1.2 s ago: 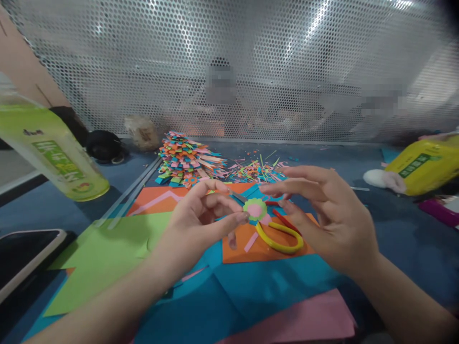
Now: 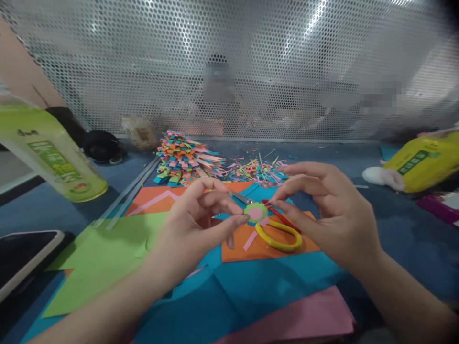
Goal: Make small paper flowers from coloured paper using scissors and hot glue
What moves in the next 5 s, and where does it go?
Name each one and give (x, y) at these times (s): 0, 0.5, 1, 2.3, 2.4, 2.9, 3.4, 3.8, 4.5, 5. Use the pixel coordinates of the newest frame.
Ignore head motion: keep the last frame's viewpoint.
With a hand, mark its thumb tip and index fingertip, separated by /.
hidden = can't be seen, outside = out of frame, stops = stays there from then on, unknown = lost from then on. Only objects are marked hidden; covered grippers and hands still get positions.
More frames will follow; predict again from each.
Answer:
small pink, blue and green paper flower: (256, 212) (250, 211) (256, 221) (255, 221) (255, 221) (256, 222) (258, 223) (257, 222) (261, 225) (263, 225)
left hand: (247, 219)/(226, 196) (225, 229)/(238, 227) (227, 279)/(251, 290) (229, 282)/(252, 290) (229, 278)/(247, 278) (232, 277)/(247, 283) (239, 283)/(243, 278) (238, 282)/(245, 278) (244, 283)/(250, 280) (235, 256)/(254, 261)
right hand: (282, 200)/(280, 181) (285, 195)/(277, 193) (270, 222)/(275, 234) (272, 223)/(275, 232) (269, 226)/(271, 231) (267, 231)/(275, 232) (268, 228)/(278, 231) (270, 222)/(273, 228) (268, 230)/(265, 229) (276, 220)/(264, 206)

